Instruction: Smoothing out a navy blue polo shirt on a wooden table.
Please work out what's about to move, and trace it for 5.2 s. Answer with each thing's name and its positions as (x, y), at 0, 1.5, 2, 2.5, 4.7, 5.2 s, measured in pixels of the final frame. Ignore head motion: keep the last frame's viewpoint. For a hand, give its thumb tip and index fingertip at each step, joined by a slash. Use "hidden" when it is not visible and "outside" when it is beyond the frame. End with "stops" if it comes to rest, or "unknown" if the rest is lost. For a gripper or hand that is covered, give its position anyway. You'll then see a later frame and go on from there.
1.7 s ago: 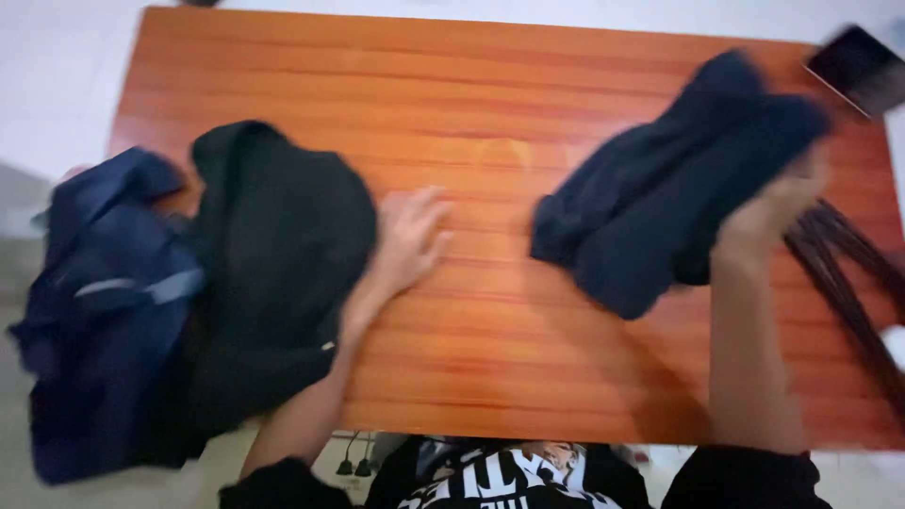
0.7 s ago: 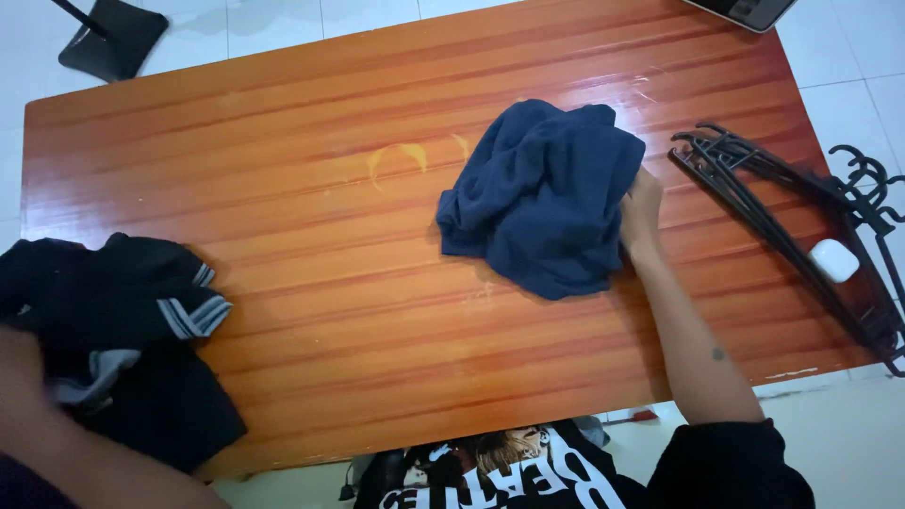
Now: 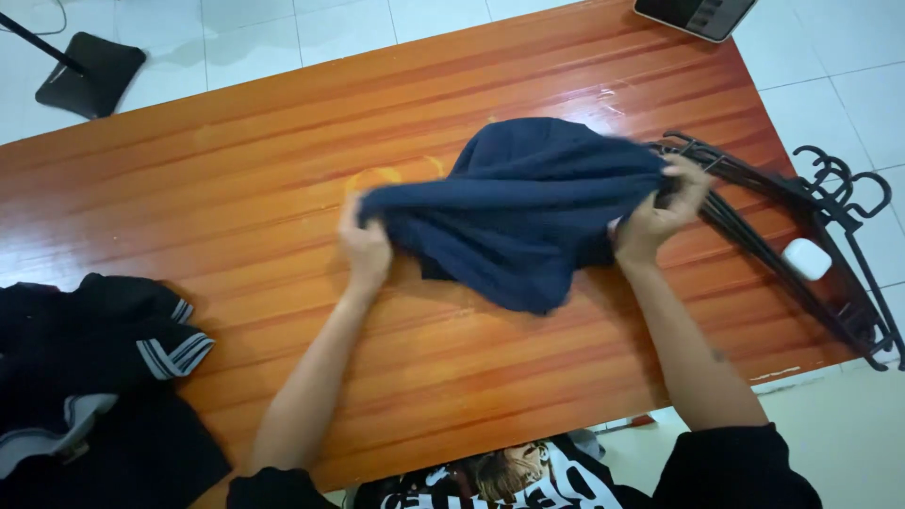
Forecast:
navy polo shirt with red swoosh and crest: (523, 209) (454, 213) (442, 246) (339, 222) (464, 390) (380, 186)
left hand: (382, 208)/(387, 194) (214, 248)/(202, 211) (68, 318)/(76, 291) (71, 207)/(39, 176) outside (114, 179)/(115, 162)
right hand: (633, 169)/(653, 166) (677, 187)/(696, 143) (763, 176)/(760, 151) unknown

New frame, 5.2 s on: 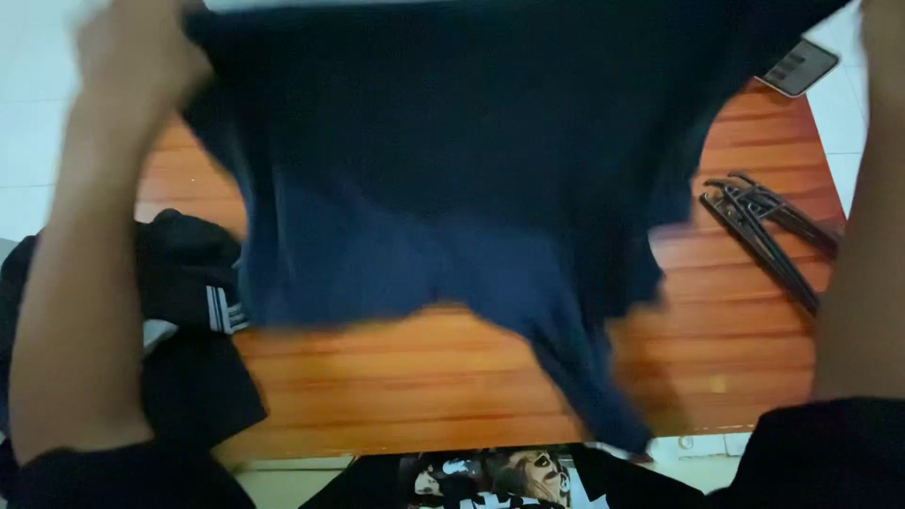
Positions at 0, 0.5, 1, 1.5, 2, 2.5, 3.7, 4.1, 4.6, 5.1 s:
navy polo shirt with red swoosh and crest: (460, 163) (442, 35) (470, 175) (488, 203) (492, 209) (490, 200) (487, 185) stops
left hand: (216, 112)/(218, 96) (198, 106)/(216, 84) (286, 310)/(315, 267) (286, 347)/(317, 291) (392, 260)/(391, 215) (449, 238)/(437, 190) (556, 194)/(558, 158) (552, 187)/(555, 156) (551, 185)/(553, 152) (555, 197)/(558, 164)

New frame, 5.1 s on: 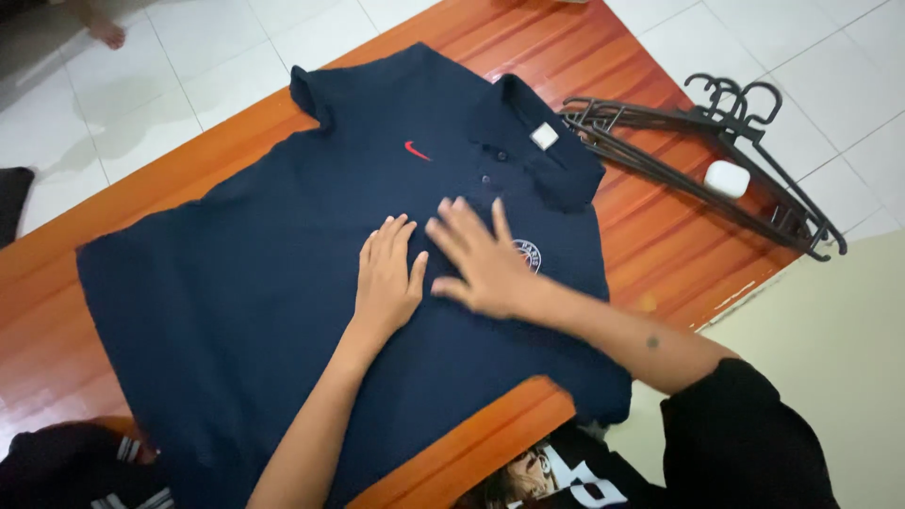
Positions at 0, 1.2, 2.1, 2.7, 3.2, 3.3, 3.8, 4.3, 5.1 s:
left hand: (422, 256)/(408, 223) (419, 261)/(410, 230) (418, 263)/(411, 230) (421, 260)/(413, 229) (421, 260)/(411, 227) (422, 261)/(409, 223) (454, 280)/(419, 218) (453, 276)/(420, 216) (445, 268)/(412, 211)
right hand: (437, 281)/(441, 216) (453, 243)/(463, 183) (431, 303)/(426, 236) (430, 320)/(419, 253) (442, 263)/(446, 202) (441, 263)/(444, 202) (442, 260)/(450, 196) (441, 263)/(449, 199) (437, 290)/(434, 228)

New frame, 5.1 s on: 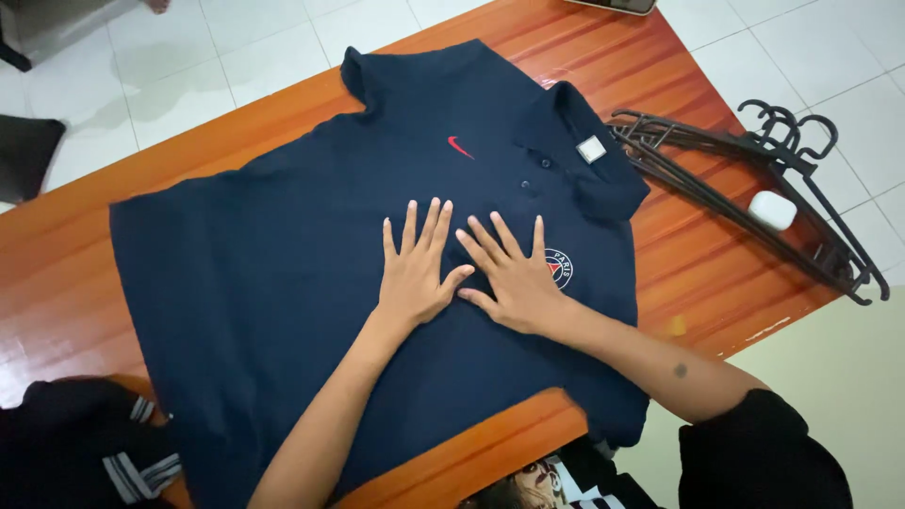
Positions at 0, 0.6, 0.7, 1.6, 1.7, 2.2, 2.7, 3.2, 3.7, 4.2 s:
right hand: (463, 288)/(467, 225) (468, 272)/(475, 210) (466, 277)/(470, 217) (503, 226)/(520, 171) (487, 245)/(501, 186) (499, 229)/(516, 175) (474, 267)/(482, 204) (465, 286)/(466, 222) (463, 286)/(466, 224) (471, 274)/(483, 210)

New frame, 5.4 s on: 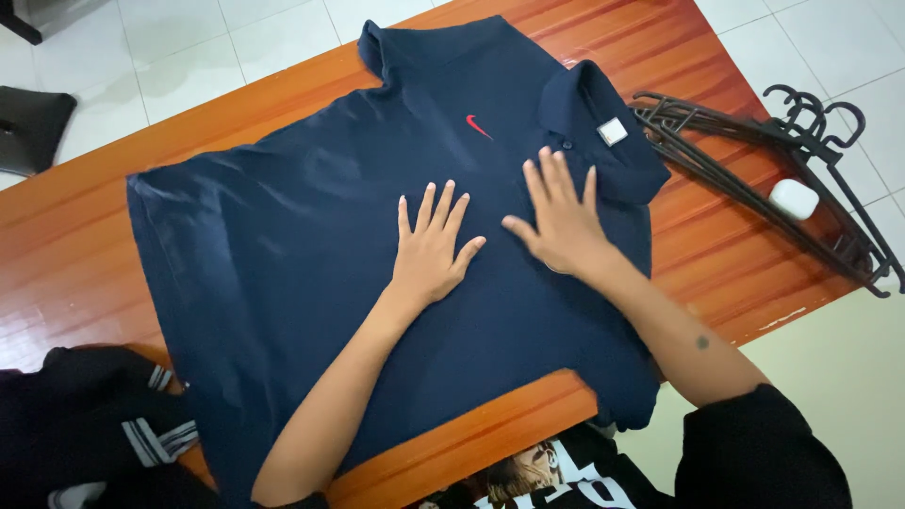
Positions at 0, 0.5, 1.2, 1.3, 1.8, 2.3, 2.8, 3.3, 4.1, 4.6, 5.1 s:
navy polo shirt with red swoosh and crest: (393, 246) (393, 245) (393, 244) (394, 244) (395, 246) (398, 246) (399, 250) (400, 251) (425, 235) stops
left hand: (481, 239)/(463, 197) (482, 240)/(464, 195) (481, 240)/(464, 195) (481, 240)/(464, 195) (480, 241)/(463, 195) (481, 239)/(464, 195) (482, 242)/(465, 198) (513, 278)/(497, 223) (372, 281)/(317, 251) (323, 285)/(279, 256) (246, 317)/(220, 320)
right hand: (506, 223)/(531, 163) (512, 221)/(534, 160) (489, 259)/(499, 196) (503, 237)/(518, 175) (485, 260)/(503, 195) (514, 215)/(535, 158) (486, 261)/(495, 199) (492, 246)/(480, 197) (488, 233)/(474, 193) (424, 273)/(409, 226) (422, 274)/(408, 228)

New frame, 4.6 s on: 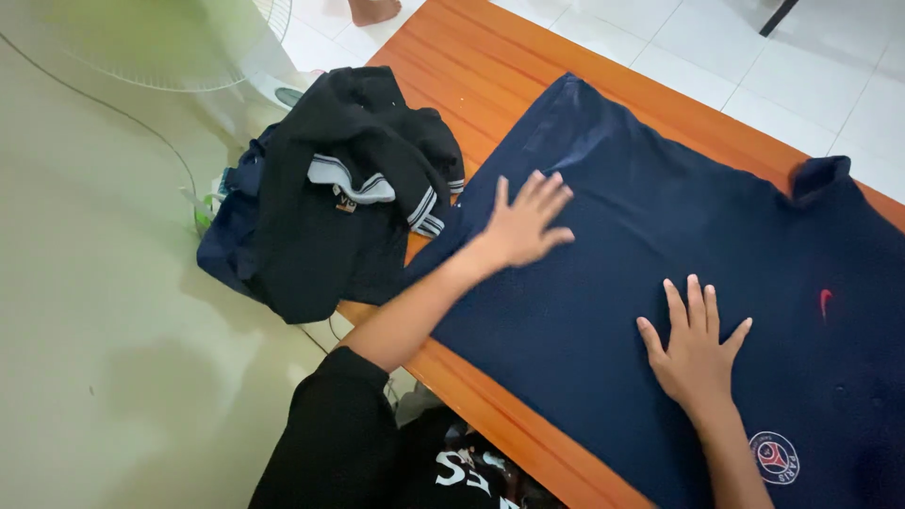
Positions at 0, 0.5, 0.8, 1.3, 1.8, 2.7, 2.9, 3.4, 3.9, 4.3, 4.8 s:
left hand: (571, 244)/(571, 196) (503, 202)/(489, 185) (489, 182)/(483, 174) (592, 295)/(603, 242) (594, 310)/(604, 248) (609, 373)/(629, 308) (602, 340)/(619, 280) (593, 306)/(600, 250) (571, 249)/(580, 209) (602, 328)/(597, 318) (543, 213)/(528, 189)

